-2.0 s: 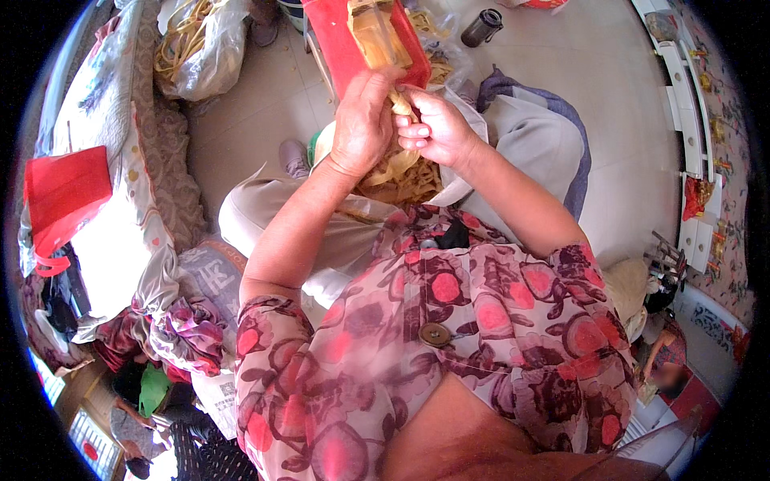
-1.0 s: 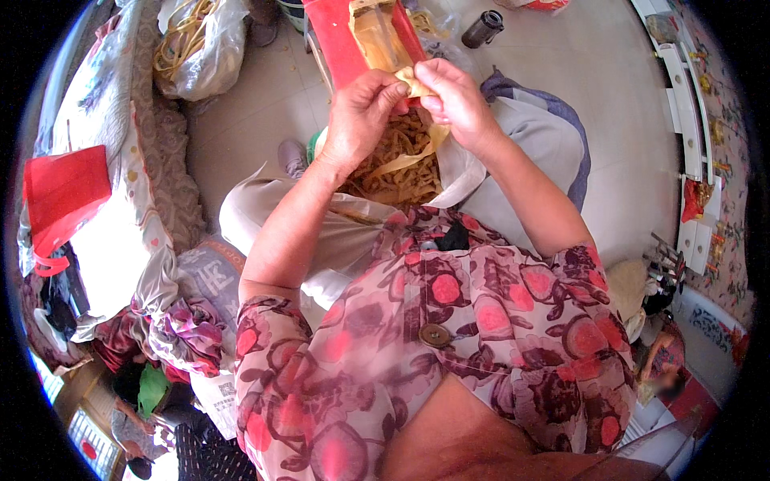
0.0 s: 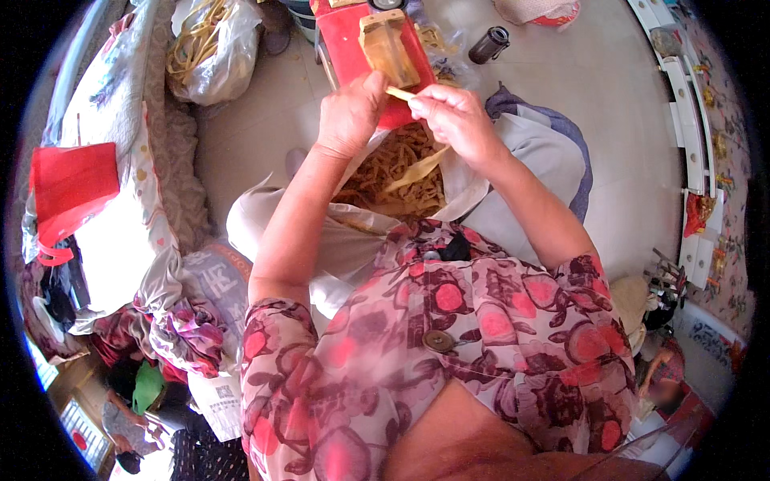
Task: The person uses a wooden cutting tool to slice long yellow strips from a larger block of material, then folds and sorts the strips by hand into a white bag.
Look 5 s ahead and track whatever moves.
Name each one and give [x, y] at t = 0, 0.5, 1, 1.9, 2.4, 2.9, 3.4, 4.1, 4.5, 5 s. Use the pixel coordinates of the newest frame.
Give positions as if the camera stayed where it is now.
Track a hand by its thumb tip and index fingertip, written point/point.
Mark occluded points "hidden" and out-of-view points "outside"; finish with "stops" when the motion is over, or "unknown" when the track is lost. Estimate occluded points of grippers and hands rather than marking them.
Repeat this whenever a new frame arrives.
long yellow strip: [403, 95] [400, 62] [414, 84] [460, 144] [574, 147] [443, 136] [460, 126] [461, 139] [439, 124] [431, 111]
left hand: [383, 93]/[380, 86] [378, 65]/[375, 60] [396, 97]/[391, 90] [433, 173]/[431, 152] [414, 176]/[417, 157] [447, 132]/[464, 159] [454, 146]/[461, 152] [457, 137]/[460, 115] [432, 127]/[441, 120] [426, 123]/[430, 120]
right hand: [414, 103]/[415, 117] [413, 62]/[414, 73] [422, 79]/[428, 87] [488, 65]/[483, 79] unknown

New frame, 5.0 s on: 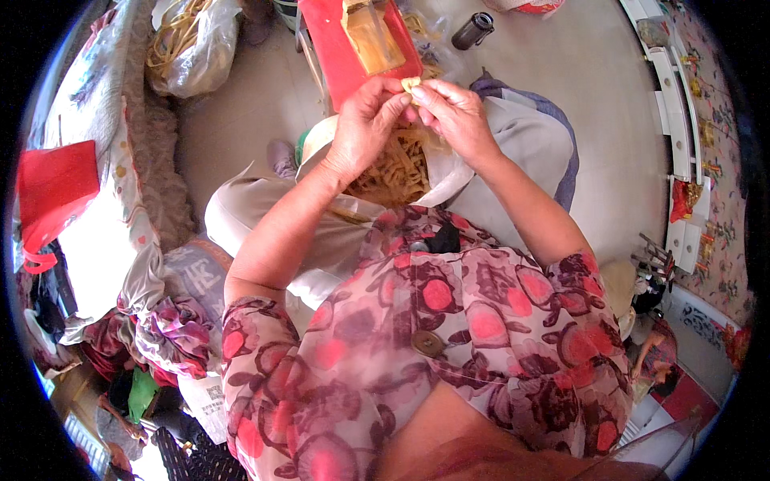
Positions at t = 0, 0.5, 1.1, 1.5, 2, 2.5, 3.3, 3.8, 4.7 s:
long yellow strip: [411, 85] [411, 103] [391, 83] [391, 47] [399, 55] [397, 95] [404, 108] [399, 94] [414, 97]
left hand: [406, 98]/[411, 95] [403, 106]/[409, 81] [368, 78]/[372, 69] [368, 52]/[367, 48] [366, 57]/[356, 56] [400, 98]/[421, 119] [390, 97]/[397, 78] [393, 92]/[400, 82] [394, 102]/[399, 78]
right hand: [420, 87]/[411, 95] [421, 95]/[422, 101] [402, 97]/[404, 105] [408, 47]/[411, 56] [406, 48]/[413, 57] [402, 103]/[402, 92] [413, 83]/[404, 95] [412, 89]/[404, 95] [426, 86]/[429, 92]

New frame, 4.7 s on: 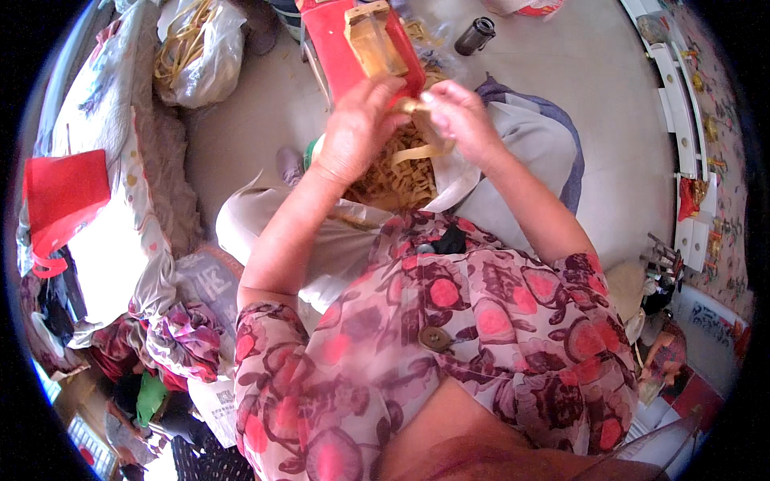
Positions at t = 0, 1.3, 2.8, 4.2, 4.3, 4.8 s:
long yellow strip: [414, 107] [383, 48] [400, 118] [410, 110] [413, 116] [384, 100]
left hand: [394, 112]/[398, 88] [363, 58]/[363, 54] [374, 107]/[383, 83] [400, 122]/[406, 97] [398, 128]/[405, 104] [378, 101]/[374, 87]
right hand: [425, 95]/[428, 101] [398, 46]/[400, 54] [397, 99]/[392, 110] [405, 109]/[404, 114] [403, 119]/[406, 124] [392, 105]/[396, 108]

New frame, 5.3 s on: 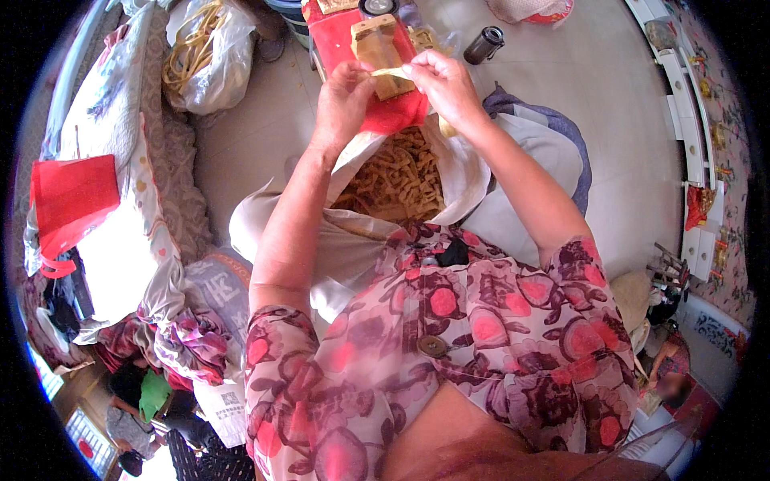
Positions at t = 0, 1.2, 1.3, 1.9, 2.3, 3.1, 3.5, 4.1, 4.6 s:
long yellow strip: [393, 72] [403, 137] [409, 139] [396, 125] [402, 118] [418, 124] [391, 124] [394, 74] [428, 74]
left hand: [370, 79]/[371, 69] [405, 135]/[420, 142] [413, 148]/[423, 155] [390, 126]/[399, 112] [394, 115]/[403, 109] [397, 127]/[397, 106] [379, 117]/[378, 108] [372, 77]/[372, 74] [365, 86]/[366, 83]
right hand: [406, 68]/[407, 74] [405, 141]/[404, 141] [411, 126]/[412, 127] [405, 132]/[408, 135] [413, 120]/[407, 126] [427, 106]/[431, 114] [399, 134]/[401, 150] [407, 71]/[409, 79] [432, 76]/[434, 84]

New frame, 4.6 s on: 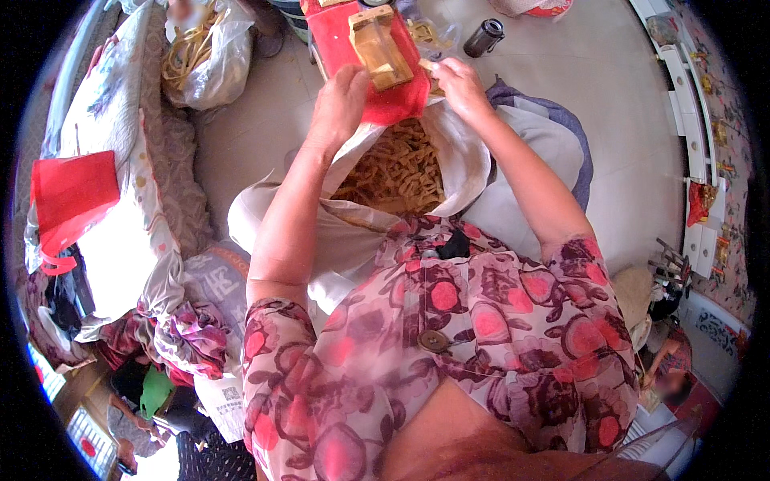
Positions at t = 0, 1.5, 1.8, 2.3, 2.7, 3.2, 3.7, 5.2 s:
long yellow strip: hidden hidden hidden hidden [454, 170] [489, 144] [421, 154] [413, 117]
left hand: [364, 76]/[366, 74] [407, 226]/[399, 217] [409, 226]/[399, 221] [413, 182]/[416, 166] [414, 170]/[411, 164] [393, 155]/[405, 140] [433, 156]/[435, 149] [416, 140]/[411, 126]
right hand: [432, 66]/[435, 75] [416, 147]/[414, 140] [407, 169]/[412, 163] [410, 175]/[423, 179] [499, 159]/[510, 178] [572, 168]/[577, 184] [440, 128]/[433, 148] [418, 119]/[414, 114]

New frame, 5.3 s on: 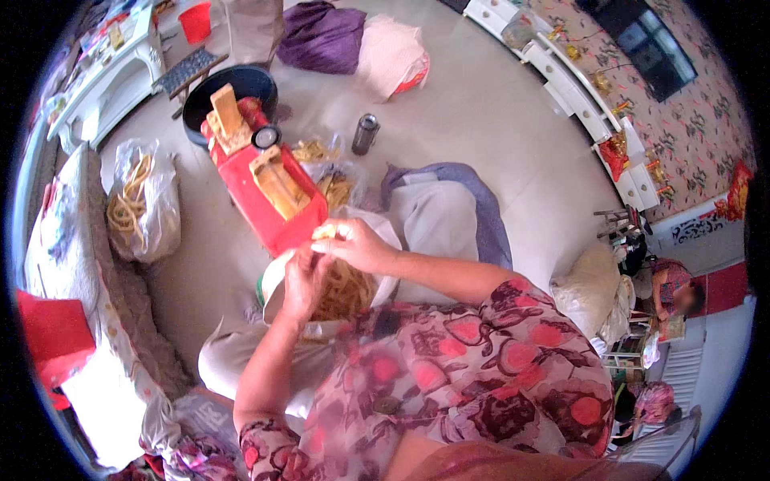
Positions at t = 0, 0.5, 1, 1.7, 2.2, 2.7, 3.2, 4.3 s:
long yellow strip: [325, 233] [321, 248] [318, 259] [320, 263] [311, 247] [306, 244] [315, 230] [321, 244]
left hand: [329, 256]/[324, 245] [317, 248]/[334, 256] [320, 245]/[328, 252] [308, 263]/[312, 232] [307, 242]/[309, 238] [307, 244]/[303, 236] [312, 240]/[317, 237] [306, 246]/[306, 229]
right hand: [319, 244]/[317, 239] [324, 255]/[323, 244] [314, 254]/[310, 255] [315, 241]/[309, 246] [318, 258]/[325, 250] [315, 248]/[312, 254] [320, 232]/[319, 236] [325, 248]/[328, 257]

